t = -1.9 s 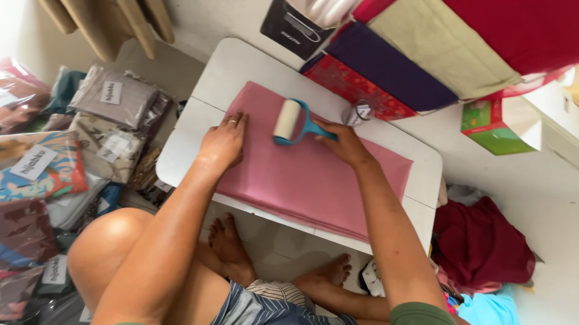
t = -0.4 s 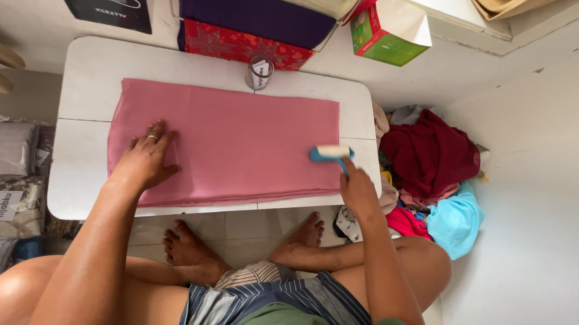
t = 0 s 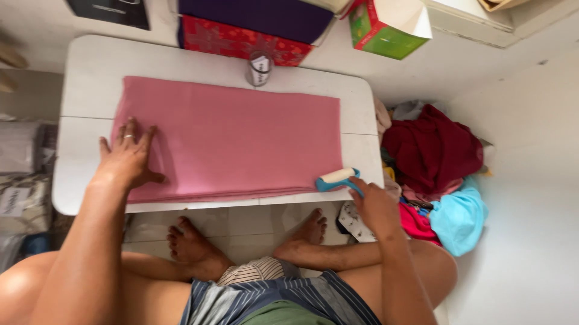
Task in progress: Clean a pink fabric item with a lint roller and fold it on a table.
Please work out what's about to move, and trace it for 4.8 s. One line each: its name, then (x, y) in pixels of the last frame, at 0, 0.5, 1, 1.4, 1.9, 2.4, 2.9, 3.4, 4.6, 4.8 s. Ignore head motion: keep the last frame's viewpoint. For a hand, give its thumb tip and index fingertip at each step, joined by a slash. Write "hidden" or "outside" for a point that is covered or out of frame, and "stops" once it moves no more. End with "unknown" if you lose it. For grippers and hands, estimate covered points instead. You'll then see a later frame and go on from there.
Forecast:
blue lint roller: (341, 182) (279, 170) (146, 186) (293, 176) (347, 169) (324, 99) (243, 113) (143, 93) (420, 45) (420, 45)
left hand: (165, 181)/(151, 123) (148, 147)/(130, 109) (142, 140)/(131, 105) (165, 167)/(153, 131) (199, 191)/(192, 141) (180, 164)/(148, 117) (153, 144)/(127, 115) (141, 146)/(132, 137) (156, 115)/(153, 94) (154, 100)/(161, 81)
right hand: (351, 190)/(351, 176) (296, 173)/(281, 165) (170, 190)/(153, 182) (312, 182)/(297, 172) (362, 183)/(358, 168) (333, 112)/(335, 100) (263, 114)/(250, 105) (167, 94)/(147, 82) (347, 78)/(351, 67) (329, 107)/(321, 91)

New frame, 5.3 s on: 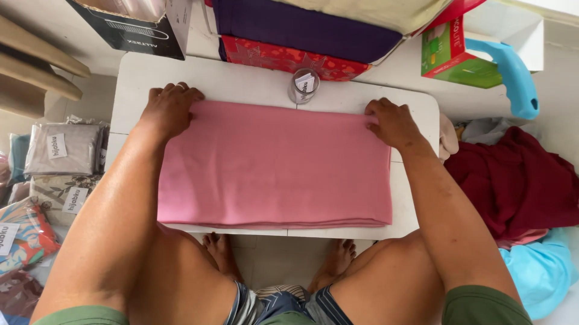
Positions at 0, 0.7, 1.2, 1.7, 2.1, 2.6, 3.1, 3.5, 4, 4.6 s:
pink fabric: (277, 165) (274, 188) (277, 206) (274, 209) (275, 201) (290, 168) (288, 162) (284, 170) stops
blue lint roller: (502, 63) (502, 63) (502, 63) (502, 63) (502, 63) (502, 63) (502, 63) (502, 63) (487, 59) (341, 138)
left hand: (188, 114)/(197, 96) (159, 179)/(161, 173) (155, 241)/(163, 231) (164, 221)/(157, 209) (177, 176)/(182, 159) (194, 128)/(196, 128) (197, 162)/(199, 131) (189, 181)/(198, 136) (231, 162)/(231, 135) (210, 159)/(214, 141)
right hand: (371, 126)/(369, 115) (393, 193)/(390, 187) (393, 233)/(391, 228) (380, 225)/(383, 215) (372, 186)/(367, 170) (393, 155)/(392, 150) (378, 181)/(372, 147) (377, 197)/(368, 154) (497, 73)/(568, 60) (379, 172)/(378, 144)

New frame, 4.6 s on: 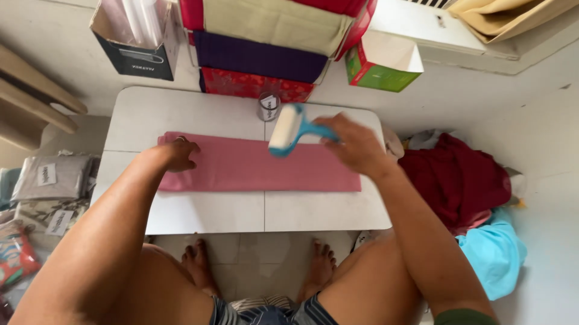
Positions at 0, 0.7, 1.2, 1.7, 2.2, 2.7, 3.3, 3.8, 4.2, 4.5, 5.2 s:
blue lint roller: (299, 130) (357, 159) (363, 158) (358, 158) (304, 149) (243, 151) (195, 140) (174, 138) (195, 166) (177, 167) (302, 174)
left hand: (193, 164)/(196, 151) (178, 168)/(182, 154) (181, 165)/(184, 152) (179, 164)/(182, 151) (173, 169)/(171, 156) (173, 168)/(170, 152) (157, 144)/(157, 131) (147, 146)/(145, 130) (145, 150)/(146, 135) (147, 150)/(149, 131) (170, 183)/(176, 156)
right hand: (324, 138)/(319, 117) (368, 161)/(364, 150) (371, 155)/(371, 152) (369, 155)/(369, 151) (315, 146)/(311, 141) (251, 147)/(242, 142) (201, 137)/(194, 130) (185, 135)/(177, 128) (199, 165)/(193, 159) (184, 167)/(177, 159) (316, 175)/(305, 165)

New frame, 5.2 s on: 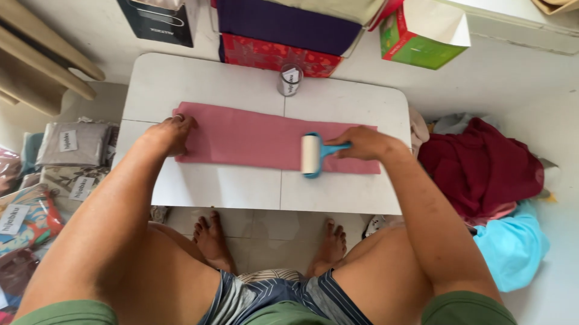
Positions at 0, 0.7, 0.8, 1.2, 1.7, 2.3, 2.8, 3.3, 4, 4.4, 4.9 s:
blue lint roller: (320, 153) (374, 159) (357, 153) (398, 154) (367, 123) (364, 147) (364, 158) (361, 150) (329, 133) (327, 154) (331, 159)
left hand: (186, 155)/(192, 128) (182, 163)/(192, 128) (177, 161)/(193, 127) (181, 149)/(193, 126) (200, 144)/(203, 129) (199, 144)/(203, 129) (199, 143)/(201, 129) (199, 143)/(201, 128) (200, 142)/(202, 128) (198, 143)/(199, 130) (191, 148)/(193, 138)
right hand: (335, 155)/(324, 144) (389, 161)/(380, 149) (379, 160)/(367, 147) (415, 153)/(410, 149) (378, 130)/(380, 123) (380, 138)/(381, 137) (381, 144)/(381, 145) (379, 144)/(379, 146) (343, 138)/(346, 133) (343, 145)/(348, 150) (344, 154)/(345, 147)

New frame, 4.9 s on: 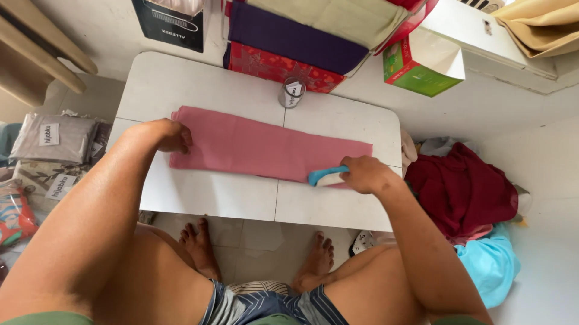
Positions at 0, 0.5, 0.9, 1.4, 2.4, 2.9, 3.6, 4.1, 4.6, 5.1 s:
blue lint roller: (329, 176) (295, 160) (281, 161) (281, 140) (208, 130) (203, 129) (222, 121) (227, 125) (354, 152) (382, 133)
left hand: (186, 154)/(188, 144) (186, 154)/(186, 143) (179, 144)/(180, 132) (175, 143)/(182, 139) (168, 122)/(172, 113) (161, 118)/(163, 106) (158, 117)/(158, 105) (176, 125)/(182, 109) (184, 136)/(186, 122) (196, 124)/(201, 103)
right hand: (343, 173)/(344, 165) (314, 165)/(297, 153) (295, 165)/(279, 155) (297, 145)/(281, 136) (221, 132)/(205, 124) (214, 132)/(199, 124) (232, 121)/(218, 111) (250, 131)/(230, 117) (378, 158)/(362, 146) (419, 147)/(408, 127)

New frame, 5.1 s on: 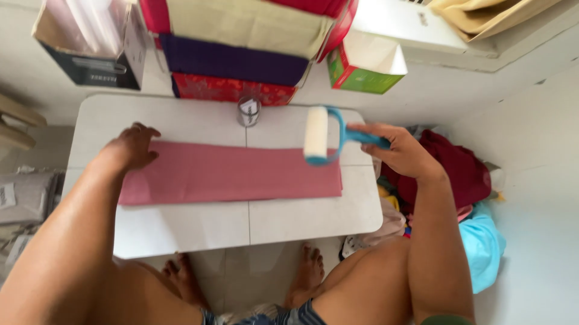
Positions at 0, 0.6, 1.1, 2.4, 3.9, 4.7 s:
pink fabric: (233, 173) (233, 173) (233, 173) (238, 156) (237, 179) (231, 182)
blue lint roller: (335, 135) (380, 75) (382, 73) (382, 73) (382, 73) (396, 60)
left hand: (155, 155)/(158, 134) (168, 157)/(171, 140) (164, 167)/(168, 153) (133, 188)/(136, 180) (147, 214)/(156, 174) (174, 192)/(175, 179)
right hand: (367, 145)/(352, 127) (380, 81)/(413, 52) (315, 166)/(307, 146) (338, 174)/(333, 171) (322, 199)/(313, 165) (400, 84)/(408, 60)

